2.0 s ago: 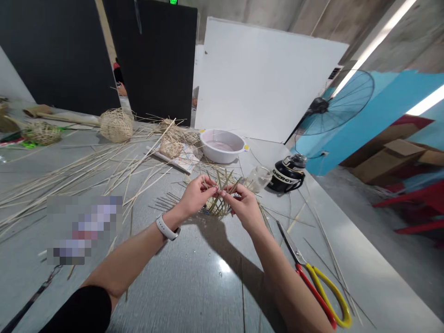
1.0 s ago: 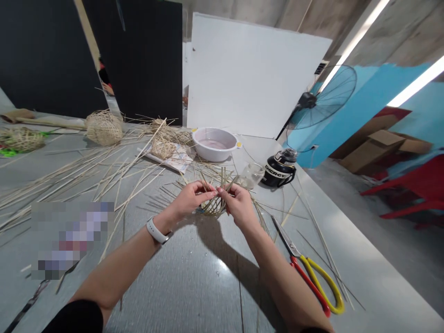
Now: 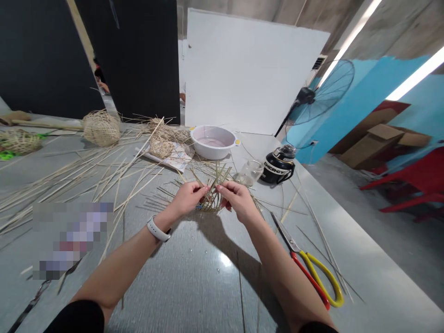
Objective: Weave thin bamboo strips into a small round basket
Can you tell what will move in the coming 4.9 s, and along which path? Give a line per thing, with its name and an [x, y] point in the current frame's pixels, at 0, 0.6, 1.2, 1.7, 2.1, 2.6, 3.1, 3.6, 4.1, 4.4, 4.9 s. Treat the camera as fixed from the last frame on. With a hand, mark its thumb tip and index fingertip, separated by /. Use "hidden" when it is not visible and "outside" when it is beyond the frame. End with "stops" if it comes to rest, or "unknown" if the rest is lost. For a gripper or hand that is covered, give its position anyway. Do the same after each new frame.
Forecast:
left hand: [212, 187]/[206, 196] [213, 189]/[207, 198] [213, 190]/[208, 198] [215, 191]/[207, 201] [213, 192]/[207, 200] [214, 191]/[208, 200] [213, 188]/[215, 188] [214, 185]/[212, 186] [213, 184]/[211, 186] [216, 187]/[212, 182] [217, 188]/[210, 191]

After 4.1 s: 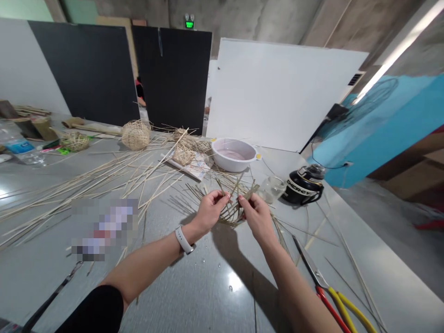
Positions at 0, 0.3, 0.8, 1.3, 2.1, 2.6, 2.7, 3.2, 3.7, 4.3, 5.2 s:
unfinished bamboo basket with loose ends: [231, 210] [231, 212] [231, 214] [233, 216] [206, 226] [203, 226] [206, 227] [219, 244] [226, 249] [229, 253] [230, 257]
small pale woven bamboo basket: [184, 154] [184, 154] [184, 154] [184, 154] [184, 154] [182, 151] [184, 148] [214, 166] [228, 168] [228, 170] [230, 163]
left hand: [232, 196]/[230, 198] [235, 200]/[231, 194] [236, 201]/[228, 203] [237, 204]/[229, 207] [222, 204]/[216, 210] [220, 204]/[214, 210] [222, 206]/[216, 211] [241, 235]/[235, 237] [246, 242]/[239, 245] [248, 247]/[242, 249] [250, 253]/[243, 254]
right hand: [238, 195]/[242, 205] [235, 200]/[238, 206] [236, 198]/[237, 205] [239, 194]/[242, 204] [203, 164]/[204, 162] [184, 156]/[185, 154] [187, 156]/[187, 154] [224, 182]/[218, 178] [237, 175]/[234, 183] [246, 175]/[252, 193] [233, 183]/[231, 184]

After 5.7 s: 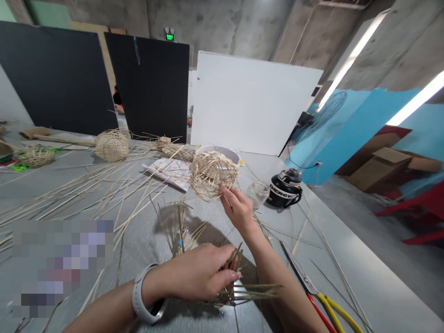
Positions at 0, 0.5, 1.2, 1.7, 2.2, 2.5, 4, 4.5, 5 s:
unfinished bamboo basket with loose ends: [218, 283] [219, 284] [219, 284] [219, 285] [219, 291] [219, 292] [217, 278] [213, 277] [215, 283]
small pale woven bamboo basket: [213, 175] [220, 181] [187, 175] [198, 198] [193, 202] [189, 203] [162, 179] stops
white plastic basin: [219, 155] [219, 155] [219, 155] [219, 155] [219, 155] [219, 155] [218, 161] [219, 169] [218, 181]
left hand: [239, 277]/[232, 278] [240, 278]/[232, 279] [239, 279]/[232, 279] [239, 282]/[232, 280] [241, 287]/[234, 285] [242, 289]/[234, 286] [240, 285]/[232, 280] [239, 290]/[235, 285] [244, 303]/[242, 293]
right hand: [223, 194]/[217, 186] [212, 199]/[213, 203] [203, 210]/[200, 192] [206, 205]/[208, 188] [213, 200]/[215, 194] [205, 202]/[205, 202] [218, 161]/[214, 166] [223, 173]/[222, 175] [224, 194]/[224, 192]

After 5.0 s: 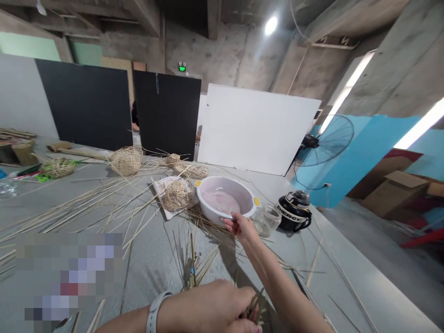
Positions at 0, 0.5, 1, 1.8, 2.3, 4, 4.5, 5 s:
unfinished bamboo basket with loose ends: [225, 313] [227, 316] [226, 313] [202, 255] [211, 252] [208, 256] [206, 257] [216, 248]
white plastic basin: [225, 201] [224, 201] [225, 190] stops
left hand: outside/[254, 327] outside/[252, 327] outside/[247, 323] [210, 216]/[206, 218] [219, 219]/[213, 220] [225, 227]/[215, 224] [225, 228]/[217, 224] [223, 221]/[212, 221]
right hand: [231, 214]/[232, 212] [233, 215]/[235, 212] [230, 199]/[233, 196] [245, 221]/[243, 215] [220, 228]/[221, 231] [212, 244]/[213, 219] [188, 255]/[179, 232] [228, 229]/[226, 230]

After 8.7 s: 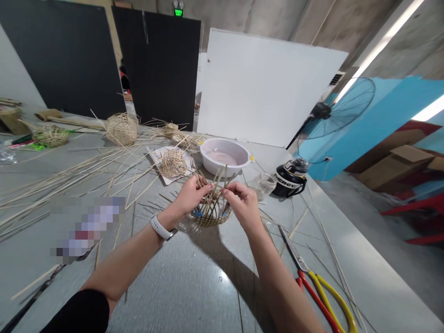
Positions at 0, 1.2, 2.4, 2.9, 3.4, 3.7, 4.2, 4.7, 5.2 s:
left hand: [215, 184]/[208, 184] [221, 189]/[211, 189] [220, 192]/[212, 192] [220, 190]/[211, 190] [218, 189]/[211, 188] [218, 186]/[211, 185] stops
right hand: [223, 188]/[224, 195] [221, 189]/[219, 187] [221, 191]/[224, 195] [222, 189]/[223, 191] [220, 188]/[224, 192] stops

